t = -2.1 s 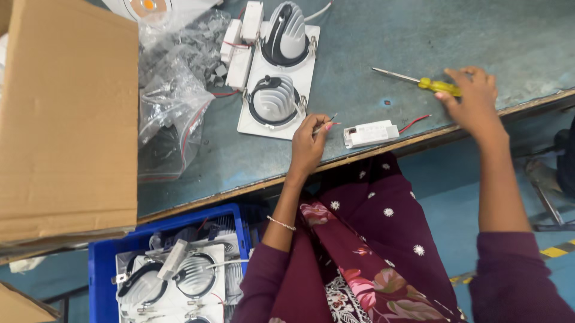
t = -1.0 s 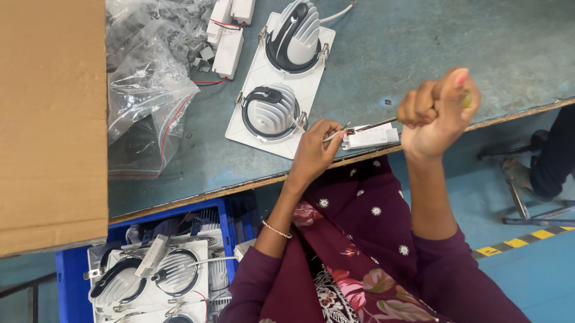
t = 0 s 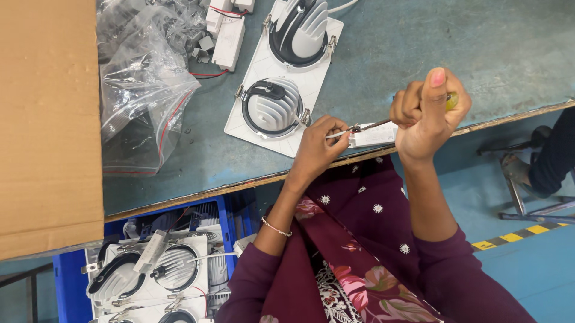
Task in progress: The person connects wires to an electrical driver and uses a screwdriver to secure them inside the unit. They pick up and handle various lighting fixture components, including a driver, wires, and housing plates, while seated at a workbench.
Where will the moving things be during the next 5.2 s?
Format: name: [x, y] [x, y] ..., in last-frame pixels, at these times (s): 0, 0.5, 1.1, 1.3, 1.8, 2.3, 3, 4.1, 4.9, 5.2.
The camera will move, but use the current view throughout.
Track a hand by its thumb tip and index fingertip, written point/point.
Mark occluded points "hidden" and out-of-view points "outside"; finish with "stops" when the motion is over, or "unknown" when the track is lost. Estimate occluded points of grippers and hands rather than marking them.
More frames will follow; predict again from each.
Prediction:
yellow-handled screwdriver: [400, 117] [405, 114] [492, 130] [507, 134] [487, 125] [528, 118] [469, 123] [405, 116] stops
white LED driver with red wire: [375, 135] [375, 135] [375, 135] [375, 135] [389, 124] [374, 126] stops
left hand: [350, 136]/[344, 131] [350, 135]/[347, 131] [359, 130]/[355, 124] [359, 131]/[354, 124] [357, 130]/[348, 124] [360, 131]/[355, 126] [358, 129]/[354, 125] [353, 130]/[349, 124] [353, 134]/[352, 128] [353, 134]/[354, 127]
right hand: [443, 74]/[433, 112] [431, 78]/[429, 89] [421, 105]/[410, 121] [418, 111]/[416, 120] [407, 102]/[400, 118] [476, 87]/[457, 110] [496, 92]/[466, 123] [449, 81]/[430, 117] [427, 53]/[417, 92] [422, 54]/[416, 92]

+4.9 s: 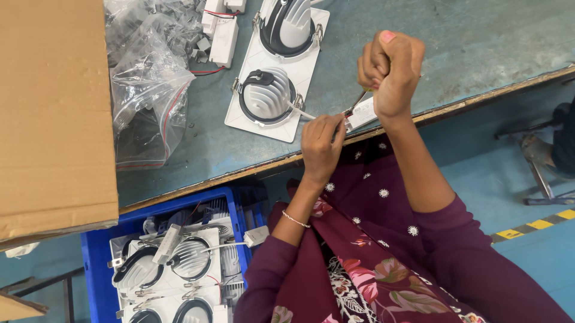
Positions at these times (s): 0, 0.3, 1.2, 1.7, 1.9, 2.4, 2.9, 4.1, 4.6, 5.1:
yellow-handled screwdriver: [367, 90] [367, 88] [369, 88] [368, 88] [367, 86] [432, 112] [445, 67] [442, 47] stops
left hand: [344, 123]/[341, 116] [344, 123]/[344, 115] [346, 123]/[345, 116] [341, 114]/[337, 115] [345, 111]/[342, 113] [347, 110]/[348, 107] [212, 114]/[202, 99] [342, 131]/[343, 121] [330, 126]/[327, 119] [331, 124]/[329, 121]
right hand: [392, 32]/[391, 71] [387, 33]/[390, 71] [394, 35]/[395, 72] [394, 36]/[395, 72] [390, 34]/[391, 72] [372, 122]/[374, 95] [389, 86]/[397, 63] [348, 132]/[343, 114] [352, 121]/[345, 104] [345, 123]/[340, 110]

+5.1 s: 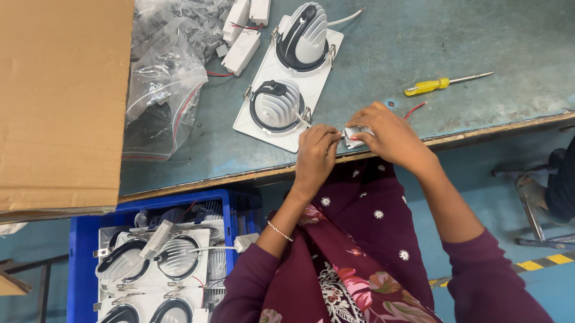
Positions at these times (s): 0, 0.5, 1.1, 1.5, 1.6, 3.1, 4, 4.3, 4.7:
white LED driver with red wire: [367, 134] [373, 133] [390, 130] [392, 136] [393, 137] [405, 141] [394, 102] [344, 63] [261, 74]
small grey terminal cover: [353, 134] [351, 134] [363, 134] [365, 137] [365, 137] [361, 140] [349, 117] [329, 85] hidden
left hand: [339, 139]/[338, 136] [343, 140]/[342, 135] [358, 140]/[353, 126] [352, 142]/[354, 132] [352, 141]/[355, 132] [354, 146]/[355, 135] [313, 140]/[308, 127] [275, 128]/[258, 116] [277, 133]/[254, 117]
right hand: [353, 139]/[349, 127] [356, 137]/[355, 129] [364, 143]/[365, 126] [362, 145]/[369, 133] [361, 145]/[370, 133] [364, 149]/[365, 134] [345, 122]/[367, 97] [322, 95]/[342, 68] [274, 74]/[281, 69]

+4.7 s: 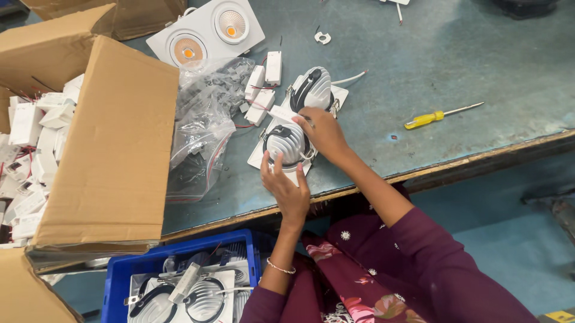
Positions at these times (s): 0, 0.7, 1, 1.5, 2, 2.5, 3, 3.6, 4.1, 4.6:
white LED driver with red wire: [288, 117] [270, 109] stops
white twin downlight fixture: [298, 124] [294, 120] [281, 120] [277, 125] stops
left hand: [300, 166]/[281, 153] [295, 166]/[292, 144] [261, 154]/[256, 137] [358, 152]/[363, 136] [353, 159]/[348, 150] [346, 160]/[343, 156] [347, 161]/[345, 156] [341, 155]/[340, 156] stops
right hand: [295, 120]/[300, 115] [352, 86]/[354, 88] [354, 134]/[359, 137] [370, 145]/[367, 142] [363, 156]/[364, 151] [358, 162]/[359, 159] [357, 161]/[357, 160] [347, 164]/[347, 156] [351, 156]/[354, 160] [350, 160]/[349, 154]

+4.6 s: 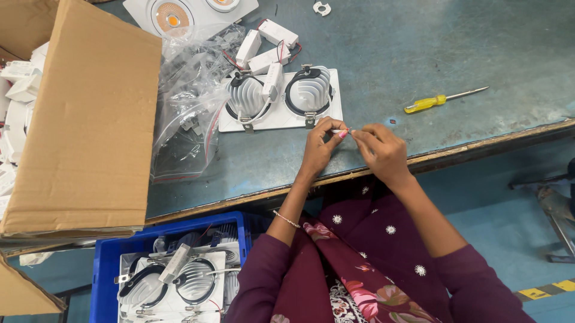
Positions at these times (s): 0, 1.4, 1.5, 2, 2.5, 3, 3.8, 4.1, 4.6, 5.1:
white LED driver with red wire: [279, 34] [279, 34] [279, 34] [279, 34] [279, 34] [279, 34] [315, 45] [390, 101] [401, 142] [376, 153]
white twin downlight fixture: [279, 99] [279, 99] [279, 99] [279, 99] [279, 99] [279, 99] [279, 99] [279, 99] [279, 99] [284, 112]
left hand: [346, 133]/[345, 132] [348, 134]/[348, 133] [348, 136]/[348, 135] [349, 141]/[348, 138] [350, 139]/[348, 137] [351, 134]/[349, 132] [345, 127]/[345, 126] [344, 125]/[345, 124] [348, 133]/[349, 131] [346, 157]/[347, 154]
right hand: [356, 138]/[356, 132] [367, 133]/[370, 133] [363, 137]/[361, 127] [357, 141]/[360, 144] [357, 143]/[358, 135] [371, 103]/[368, 107] [339, 34]/[341, 40] [430, 67]/[422, 76] [428, 118]/[433, 115] [404, 125]/[400, 117]

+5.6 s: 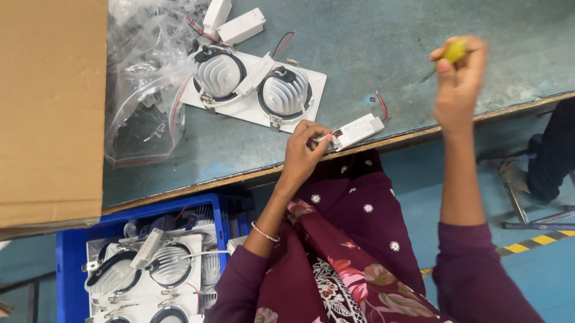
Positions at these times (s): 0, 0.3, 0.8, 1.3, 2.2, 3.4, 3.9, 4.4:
yellow-handled screwdriver: [447, 58] [416, 115] [376, 116] [365, 117] [363, 117] [371, 123] [361, 119] [360, 116]
right hand: [441, 58]/[450, 47] [487, 74]/[444, 110] [434, 91]/[398, 120] [411, 91]/[390, 119] [395, 87]/[384, 115] [415, 99]/[397, 124] [384, 88]/[381, 118] [382, 80]/[381, 111]

